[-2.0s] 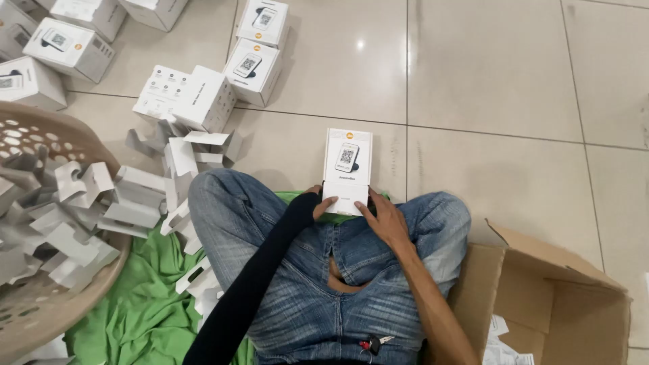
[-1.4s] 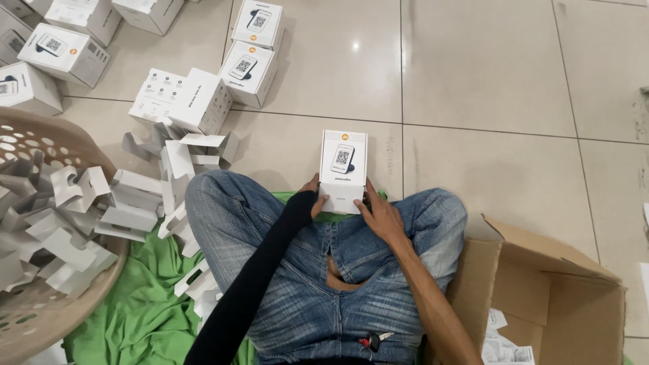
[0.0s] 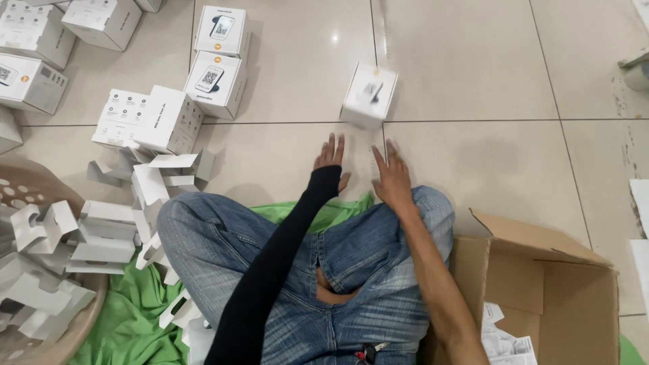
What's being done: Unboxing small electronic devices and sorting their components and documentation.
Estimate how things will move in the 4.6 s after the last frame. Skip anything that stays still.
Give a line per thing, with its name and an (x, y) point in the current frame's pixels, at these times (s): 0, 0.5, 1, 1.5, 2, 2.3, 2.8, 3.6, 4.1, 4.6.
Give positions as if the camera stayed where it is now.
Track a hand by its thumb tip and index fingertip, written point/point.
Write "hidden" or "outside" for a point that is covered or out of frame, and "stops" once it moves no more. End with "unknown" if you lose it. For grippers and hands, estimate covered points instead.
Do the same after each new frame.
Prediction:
white product box: (168, 121) (168, 121) (132, 63) (267, 132) (331, 167) (323, 166) (336, 165) (342, 138) stops
white QR code booklet with leaflets: hidden hidden hidden hidden hidden hidden hidden (483, 254) (583, 325) (556, 312)
left hand: (350, 174)/(340, 137) (336, 195)/(335, 169) (168, 108)/(128, 60) (309, 177)/(312, 135) (341, 206)/(350, 191) (328, 94)/(357, 58) (335, 172)/(342, 141) (505, 245)/(541, 239) (524, 263)/(527, 259) (534, 297)/(551, 286)
right hand: (364, 183)/(373, 152) (344, 176)/(349, 146) (209, 153)/(208, 119) (323, 142)/(314, 131) (364, 166)/(354, 158) (342, 179)/(345, 160) (369, 203)/(375, 180) (475, 263)/(481, 260) (566, 327)/(561, 319) (553, 321)/(542, 312)

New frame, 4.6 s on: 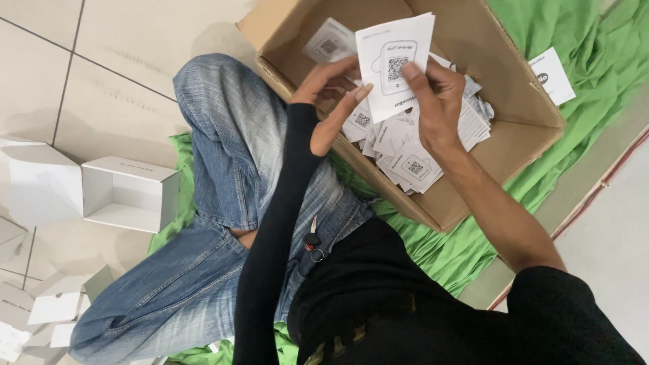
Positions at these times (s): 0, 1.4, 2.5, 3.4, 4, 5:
white QR code booklet with leaflets: (396, 65) (312, 99) (289, 95) (316, 92) (258, 146) (247, 187)
white printed leaflets: hidden (384, 70) (359, 73) stops
small white packet: hidden hidden hidden hidden (453, 88) (274, 173)
left hand: (362, 93)/(357, 59) (301, 88)/(308, 48) (277, 97)/(278, 85) (305, 89)/(280, 56) (246, 140)/(247, 128) (238, 187)/(230, 169)
right hand: (407, 70)/(395, 71) (399, 90)/(406, 79) (394, 108)/(392, 100) (392, 67)/(389, 61) (452, 103)/(444, 77) (281, 169)/(262, 155)

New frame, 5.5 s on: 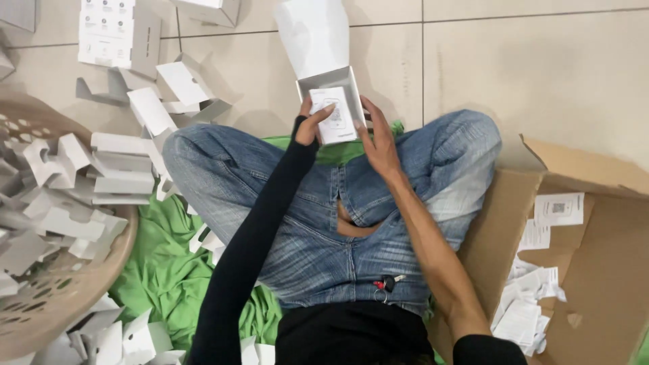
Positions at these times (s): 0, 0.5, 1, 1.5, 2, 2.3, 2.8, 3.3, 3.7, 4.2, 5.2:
white product box: (331, 101) (295, 97) stops
white QR code booklet with leaflets: (333, 115) (294, 98) stops
folded white cardboard insert with slot: (86, 233) (86, 233) (86, 233) outside outside (152, 136) (299, 101) (303, 88) (315, 80) (245, 80) hidden
white cardboard insert with round hole: (191, 88) (191, 88) (191, 88) (191, 88) (191, 88) (191, 88) (191, 88) (191, 88) (191, 88) (191, 88) (308, 68)
left hand: (330, 108)/(326, 92) (182, 85)/(162, 49) (83, 129)/(56, 104) (7, 171)/outside outside (125, 180)/(114, 162) (286, 95)/(283, 75) (290, 89)/(284, 64) (300, 64)/(299, 62) (47, 71)/(21, 52) (252, 88)/(209, 15)
right hand: (356, 122)/(362, 97) (253, 87)/(246, 64) (177, 72)/(168, 65) (16, 113)/outside (31, 167)/outside (184, 126)/(187, 93) (312, 88)/(309, 67) (315, 78)/(315, 66) (319, 64)/(316, 62) (125, 74)/(118, 26) (319, 83)/(307, 3)

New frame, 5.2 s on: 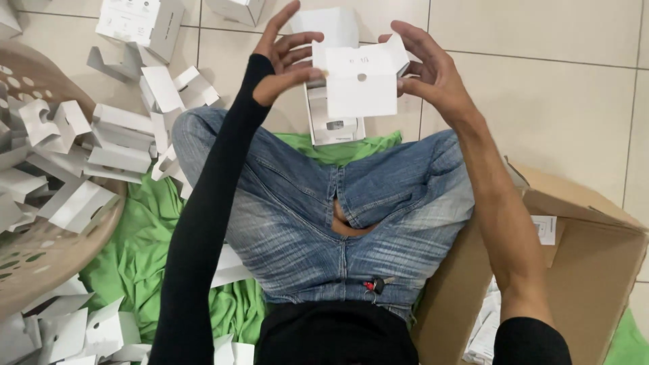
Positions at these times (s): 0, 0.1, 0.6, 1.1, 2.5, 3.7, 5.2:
white product box: (336, 114) (336, 114) (336, 114) (336, 114) (349, 109) hidden hidden
white product box: (235, 9) (235, 9) (235, 9) (235, 9) (235, 9) (235, 9) (353, 150)
white cardboard insert with round hole: (360, 78) (351, 75) (351, 95) (353, 84) (344, 118) hidden hidden
left hand: (321, 84)/(299, 8) (310, 66)/(285, 8) (323, 93)/(304, 30) (332, 95)/(320, 32) (322, 108)/(314, 67) (371, 106)/(375, 43) (328, 163)/(329, 155)
right hand: (396, 88)/(402, 15) (386, 91)/(386, 32) (373, 106)/(370, 56) (369, 96)/(369, 47) (365, 90)/(360, 69) (403, 112)/(420, 66) (408, 118)/(392, 107)

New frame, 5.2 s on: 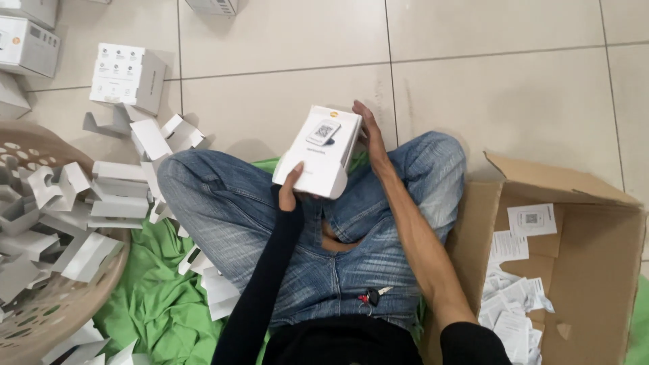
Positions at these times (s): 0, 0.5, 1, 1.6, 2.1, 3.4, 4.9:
white product box: (320, 150) (331, 142) (323, 119) (302, 119) stops
white printed leaflets: (510, 245) (510, 245) (523, 249) (536, 253) (541, 253) (568, 284) (256, 154)
left hand: (299, 166)/(302, 159) (329, 146)/(334, 105) (378, 121)/(379, 80) (576, 257)/(631, 250) (521, 273)/(538, 249) (604, 292)/(601, 290) outside
right hand: (369, 113)/(356, 105) (347, 134)/(354, 110) (559, 212)/(564, 194) (542, 273)/(573, 258) (545, 268)/(550, 259) (622, 316)/(620, 303) (36, 150)/(11, 134)

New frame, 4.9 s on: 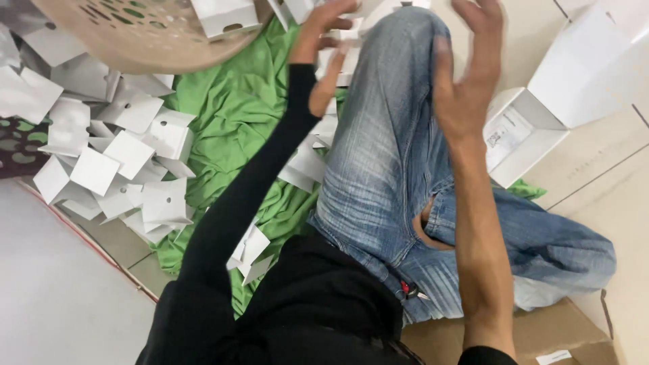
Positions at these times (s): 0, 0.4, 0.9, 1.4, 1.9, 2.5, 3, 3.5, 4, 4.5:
folded white cardboard insert with slot: (326, 124) (326, 124) (304, 127) (357, 79) (500, 143) (500, 134) (575, 230) (575, 230) (575, 230) hidden
white cardboard insert with round hole: (169, 132) (169, 132) (169, 132) (169, 132) (169, 132) (169, 132) (169, 132) (241, 157) (410, 209) (616, 180)
left hand: (346, 49)/(350, 13) (266, 141)/(256, 128) (280, 170)/(263, 140) (338, 92)/(323, 53) (519, 143)/(537, 128) (505, 121)/(515, 116) (374, 195)/(388, 183) (244, 179)/(240, 173) (352, 239)/(376, 185) (574, 165)/(634, 120)
right hand: (443, 41)/(457, 14) (279, 113)/(271, 94) (279, 88)/(269, 75) (379, 103)/(421, 58) (560, 175)/(573, 151) (647, 118)/outside (415, 190)/(412, 161) (314, 207)/(308, 193) (456, 260)/(470, 178) (639, 232)/outside

